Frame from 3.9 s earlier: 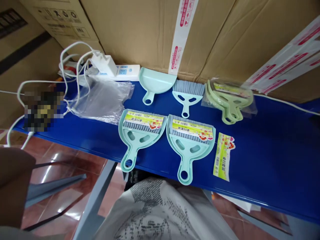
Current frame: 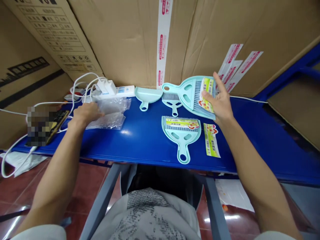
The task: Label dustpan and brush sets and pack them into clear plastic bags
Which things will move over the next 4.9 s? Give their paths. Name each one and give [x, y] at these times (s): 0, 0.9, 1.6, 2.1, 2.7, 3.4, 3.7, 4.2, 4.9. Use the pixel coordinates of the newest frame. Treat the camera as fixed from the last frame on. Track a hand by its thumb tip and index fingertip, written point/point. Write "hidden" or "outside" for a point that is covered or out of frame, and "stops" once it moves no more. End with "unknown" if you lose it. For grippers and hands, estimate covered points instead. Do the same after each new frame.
mint dustpan and brush set: [194, 95] [206, 75] [162, 101] [151, 120] [175, 94] [166, 103] [163, 96] [168, 101] [161, 100]
clear plastic bag: [111, 110] [130, 114] [128, 130] [132, 132] [156, 93] [154, 103] [151, 100] [157, 104] [163, 102]
yellow-green paper label: [206, 94] [223, 74] [173, 89] [170, 112] [189, 94] [175, 103] [173, 95] [181, 98] [181, 99]
left hand: [106, 114]/[97, 112] [118, 100]/[124, 103] [148, 99]/[148, 104] [152, 105]/[154, 112] [146, 78]/[149, 83] [144, 92]/[151, 96] [142, 91]/[149, 94] [144, 94]/[151, 99] [135, 86]/[145, 91]
right hand: [201, 93]/[212, 71] [206, 73]/[229, 33] [157, 88]/[160, 87] [151, 111]/[153, 106] [182, 90]/[182, 88] [169, 108]/[172, 82] [183, 87]/[189, 75] [181, 96]/[185, 91] [178, 98]/[201, 77]

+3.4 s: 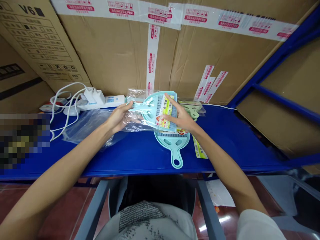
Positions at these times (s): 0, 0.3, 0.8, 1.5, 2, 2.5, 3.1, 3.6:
clear plastic bag: [146, 111] [144, 109] [150, 113] [154, 111] [153, 109] [157, 110] stops
yellow-green paper label: [166, 111] [163, 104] [170, 107] [171, 107] [167, 105] [167, 110] [164, 111] [163, 109]
left hand: [135, 101]/[142, 105] [134, 100]/[140, 103] [136, 103]/[143, 107] [126, 96]/[136, 101] [124, 96]/[134, 101] [126, 98]/[134, 102] [127, 98]/[136, 103] [126, 97]/[137, 102]
right hand: [162, 116]/[162, 93] [173, 98]/[176, 87] [170, 105]/[173, 100] [169, 107]/[185, 88] [168, 108]/[169, 100] [167, 112]/[167, 97] [165, 114]/[161, 107] [172, 101]/[171, 99]

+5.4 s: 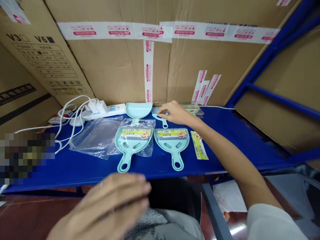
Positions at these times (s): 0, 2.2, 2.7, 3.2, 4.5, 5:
mint dustpan and brush set: [173, 143] [173, 143] [173, 143] [177, 146] [180, 111] [191, 65]
clear plastic bag: [96, 137] [96, 137] [96, 137] [96, 137] [93, 138] [147, 134]
right hand: [159, 117]/[156, 118] [173, 127]/[171, 124] [174, 128]/[173, 128] unknown

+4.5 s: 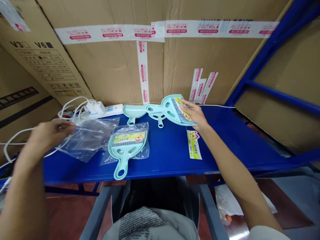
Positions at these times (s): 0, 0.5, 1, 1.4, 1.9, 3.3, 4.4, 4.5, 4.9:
mint dustpan and brush set: [175, 111] [178, 64] [155, 109] [148, 127] [148, 96] [145, 105] [162, 102] [168, 111] [166, 137]
clear plastic bag: [87, 138] [127, 133] [130, 129] [127, 135] [133, 96] [137, 108] [163, 100] [167, 108] [165, 134]
left hand: [74, 128]/[72, 130] [132, 114]/[130, 111] [145, 115]/[142, 111] [148, 115]/[147, 111] [123, 93]/[116, 87] [124, 104]/[131, 107] [124, 101]/[130, 107] [131, 110]/[133, 112] [131, 117]/[135, 118]
right hand: [178, 108]/[178, 100] [186, 55]/[190, 26] [153, 100]/[149, 89] [145, 116]/[142, 109] [152, 89]/[156, 82] [154, 94]/[147, 96] [169, 96]/[166, 91] [168, 102]/[164, 98] [163, 124]/[159, 125]

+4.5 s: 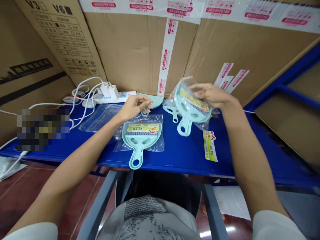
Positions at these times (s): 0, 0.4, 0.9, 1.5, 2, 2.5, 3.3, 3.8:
mint dustpan and brush set: [192, 107] [183, 133] [184, 135] [184, 135] [184, 145] [211, 99] [200, 104] [200, 104]
clear plastic bag: [193, 103] [183, 130] [184, 132] [184, 132] [183, 141] [209, 97] [201, 103] [201, 103]
left hand: [151, 100]/[152, 102] [148, 107]/[151, 108] [147, 106]/[150, 106] [149, 111]/[147, 114] [140, 181]/[147, 152] [133, 165]/[140, 150] [129, 147]/[138, 146] [132, 155]/[143, 147]
right hand: [192, 96]/[187, 91] [180, 119]/[175, 119] [183, 109]/[179, 107] [187, 130]/[186, 126] [186, 170]/[175, 159] [219, 116]/[210, 110] [199, 120]/[203, 100] [160, 178]/[150, 168]

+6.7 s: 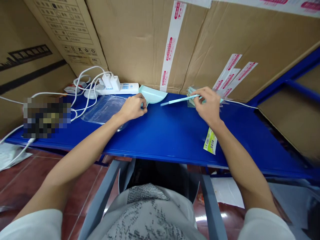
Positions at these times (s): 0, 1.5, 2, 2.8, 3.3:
mint dustpan: [151, 95] [154, 124] [154, 125] [168, 115] [174, 120]
mint hand brush: [180, 100] [191, 128] [194, 118] [164, 112] [168, 116]
left hand: [144, 108]/[144, 109] [136, 112]/[148, 110] [138, 114]/[149, 112] [153, 118]/[159, 105] [159, 113]/[158, 114]
right hand: [195, 96]/[190, 97] [181, 119]/[193, 123] [204, 95]/[199, 108] [161, 115]/[159, 110] [167, 114]/[164, 118]

